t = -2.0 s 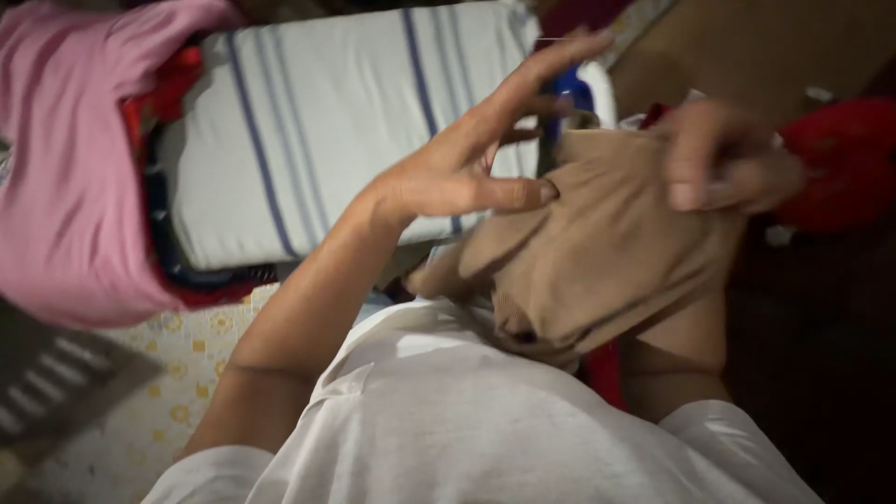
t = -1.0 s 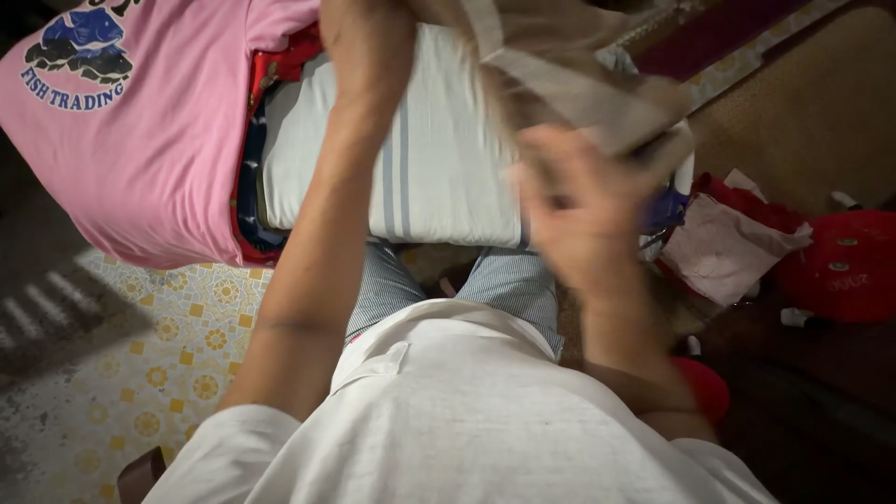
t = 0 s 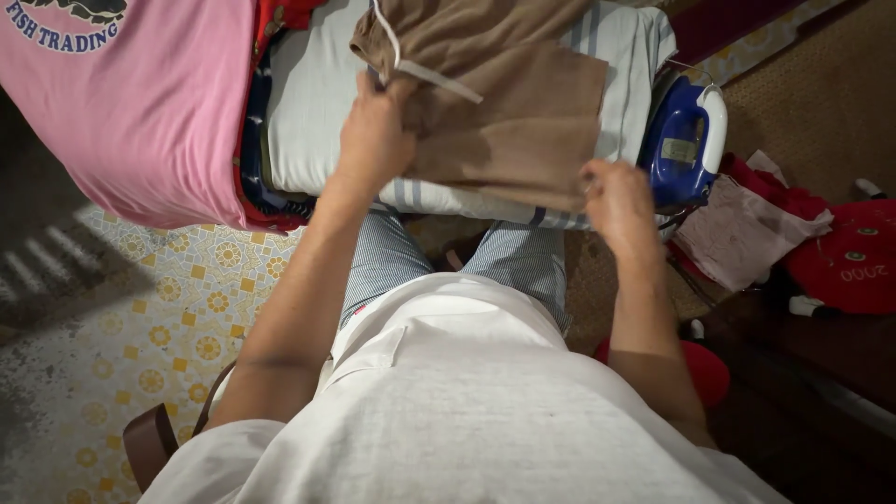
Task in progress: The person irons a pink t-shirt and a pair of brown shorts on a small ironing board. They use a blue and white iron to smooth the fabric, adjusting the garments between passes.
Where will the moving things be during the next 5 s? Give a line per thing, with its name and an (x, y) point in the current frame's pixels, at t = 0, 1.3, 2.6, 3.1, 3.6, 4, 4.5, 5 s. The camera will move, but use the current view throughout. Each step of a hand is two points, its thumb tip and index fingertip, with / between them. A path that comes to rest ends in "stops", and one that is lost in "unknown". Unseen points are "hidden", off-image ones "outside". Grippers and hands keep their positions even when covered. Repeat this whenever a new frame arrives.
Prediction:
brown drawstring shorts: (490, 98) (477, 100) (463, 104) (462, 72) (465, 103) (457, 113) (456, 103) (460, 106)
blue and white iron: (685, 144) (681, 155) (526, 155) (440, 126) (536, 119) (470, 103) (505, 102) (511, 114)
left hand: (405, 132)/(414, 83) (571, 193)/(584, 133) (405, 123)/(388, 111) (379, 112)/(362, 101) (371, 71)/(376, 64) (367, 74)/(362, 67) (384, 85)/(365, 68) (377, 76)/(373, 67)
right hand: (596, 189)/(590, 167) (693, 143)/(724, 127) (523, 135)/(551, 130) (435, 97)/(459, 86) (531, 87)/(547, 89) (463, 72)/(487, 65) (501, 65)/(521, 42) (501, 84)/(526, 89)

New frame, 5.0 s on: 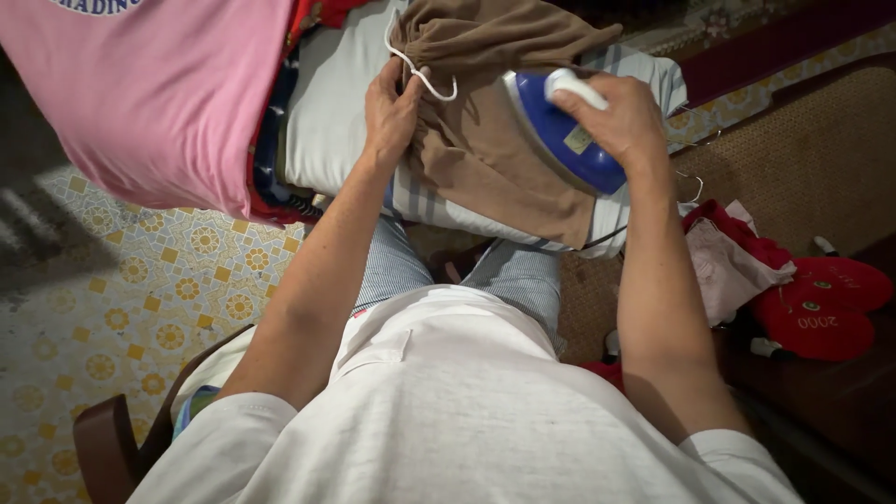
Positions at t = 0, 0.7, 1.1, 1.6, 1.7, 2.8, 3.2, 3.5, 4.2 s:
brown drawstring shorts: (490, 112) (505, 117) (501, 120) (499, 122) (503, 124) (498, 129) (507, 123) (490, 123) (511, 106)
blue and white iron: (564, 130) (601, 122) (498, 153) (593, 181) (610, 208) (604, 169) (495, 151) (573, 167) (492, 175)
left hand: (422, 72)/(417, 62) (434, 129)/(412, 74) (415, 148)/(407, 130) (411, 157)/(435, 120) (408, 151)/(431, 101) (407, 169)/(430, 106) (417, 164)/(417, 143) (461, 198)/(470, 188) (414, 160)/(411, 141)
right hand: (550, 99)/(569, 107) (595, 88)/(612, 97) (479, 127)/(510, 121) (587, 158)/(608, 165) (611, 188)/(625, 191) (595, 146)/(616, 147) (476, 127)/(510, 121) (565, 142)/(593, 144) (479, 154)/(509, 154)

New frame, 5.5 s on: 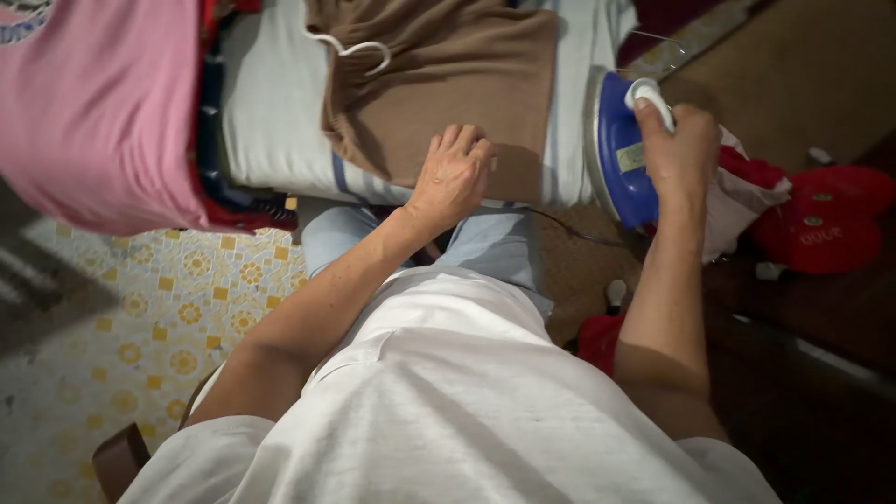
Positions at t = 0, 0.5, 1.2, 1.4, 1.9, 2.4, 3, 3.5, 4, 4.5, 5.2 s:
brown drawstring shorts: (441, 84) (441, 84) (441, 84) (445, 81) (457, 130) (446, 112) (473, 128) (457, 111) (480, 117) (482, 117) (459, 125)
blue and white iron: (627, 147) (655, 114) (655, 122) (655, 122) (655, 122) (655, 122) (655, 122) (660, 113) (704, 128) (555, 149) (522, 44)
left hand: (481, 167)/(489, 154) (531, 168)/(541, 152) (416, 194)/(441, 152) (375, 157)/(390, 131) (394, 224)/(386, 214) (392, 137)/(359, 118) (381, 162)/(386, 115) (533, 116)/(540, 88) (528, 42)/outside (531, 14)/outside (408, 58)/(397, 41)
right hand: (636, 103)/(649, 129) (664, 80)/(666, 92) (540, 134)/(568, 107) (525, 113)/(542, 95) (537, 200)/(545, 190) (514, 78)/(533, 47) (566, 169)/(576, 152) (670, 115)/(697, 97) (695, 137)/(709, 129) (553, 162)/(564, 158) (532, 10)/(548, 21)

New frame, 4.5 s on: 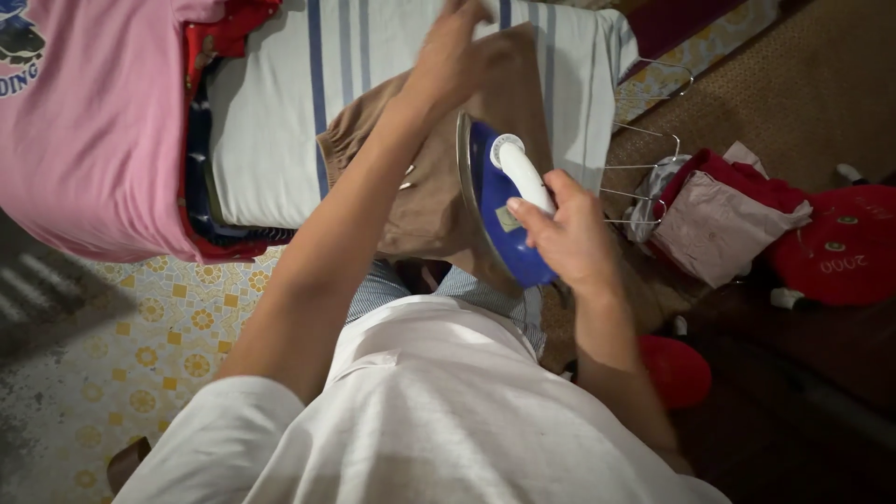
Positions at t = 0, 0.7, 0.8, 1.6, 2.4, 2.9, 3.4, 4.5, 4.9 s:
brown drawstring shorts: (441, 161) (419, 169) (418, 169) (393, 186) (396, 189) (383, 182) (384, 189) (391, 181) (387, 172)
blue and white iron: (504, 200) (469, 94) (480, 126) (387, 149) (386, 145) (452, 133) (425, 124) (475, 223) (412, 213)
left hand: (496, 49)/(482, 20) (377, 98)/(365, 83) (377, 99)/(366, 85) (330, 137)/(309, 128) (312, 135)/(301, 124) (303, 135)/(295, 122) (309, 137)/(295, 122) (324, 186)/(291, 154) (336, 205)/(297, 157)
right hand: (514, 204)/(526, 198) (485, 55)/(505, 61) (497, 93)/(518, 96) (394, 126)/(421, 110) (385, 121)/(412, 109) (457, 102)/(478, 106) (428, 83)/(446, 79) (484, 204)/(499, 198) (417, 196)/(432, 179)

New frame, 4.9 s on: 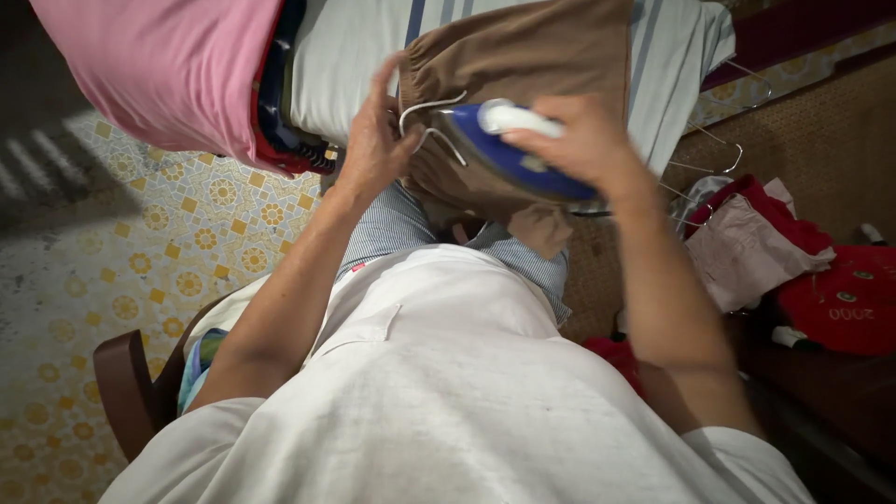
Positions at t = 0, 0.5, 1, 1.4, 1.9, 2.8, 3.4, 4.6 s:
brown drawstring shorts: (511, 98) (504, 110) (499, 122) (502, 125) (502, 118) (531, 118) (656, 126) (659, 84)
blue and white iron: (518, 150) (542, 156) (577, 150) (520, 125) (591, 133) (633, 149) (704, 156) (754, 166)
left hand: (415, 128)/(396, 63) (404, 130)/(410, 84) (411, 130)/(417, 74) (406, 126)/(409, 64) (410, 128)/(411, 62) (444, 129)/(461, 61) (624, 160)/(670, 110) (619, 35)/(644, 8)
right hand: (512, 138)/(526, 127) (534, 146)/(549, 141) (571, 128)/(590, 128) (508, 105)/(529, 97) (587, 112)/(602, 105) (649, 110)/(655, 125) (749, 123)/(735, 140) (744, 73)/(725, 39)

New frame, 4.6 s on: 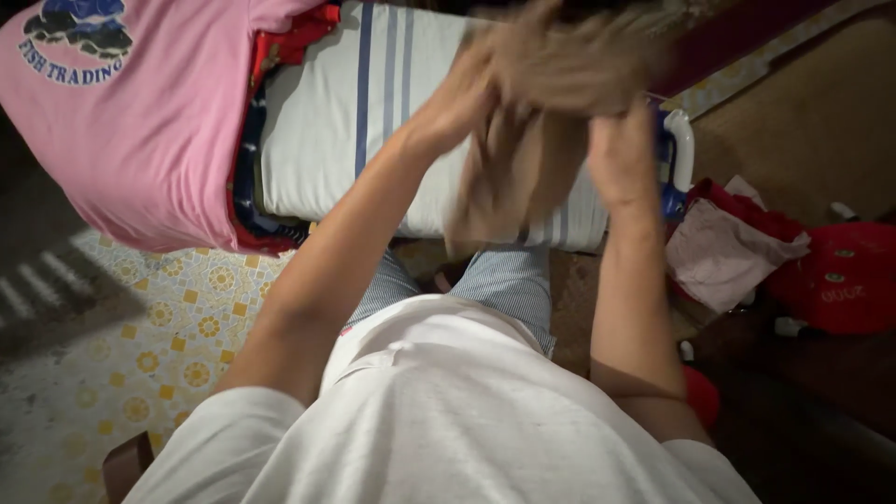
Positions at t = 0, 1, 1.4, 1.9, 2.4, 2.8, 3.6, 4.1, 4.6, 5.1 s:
brown drawstring shorts: (539, 112) (476, 112) (472, 134) (459, 113) (459, 113) (459, 113) (459, 113) (459, 113) (459, 113) (454, 119)
blue and white iron: (675, 161) (675, 161) (675, 161) (675, 161) (645, 152) (658, 155) (543, 73) (503, 180) (494, 90) (487, 175)
left hand: (501, 81)/(520, 55) (383, 163)/(396, 113) (386, 180)/(398, 143) (420, 183)/(428, 147) (548, 205)/(557, 149) (528, 195)/(533, 138) (476, 172)/(475, 124) (464, 164)/(467, 121) (439, 163)/(440, 122) (389, 113)/(372, 109)
right hand: (599, 89)/(580, 66) (552, 187)/(556, 150) (555, 221)/(563, 175) (578, 212)/(587, 187) (649, 154)/(678, 127) (662, 148)/(670, 142) (555, 46)/(558, 55) (518, 167)/(531, 175) (509, 53)/(518, 68) (509, 158)/(532, 164)

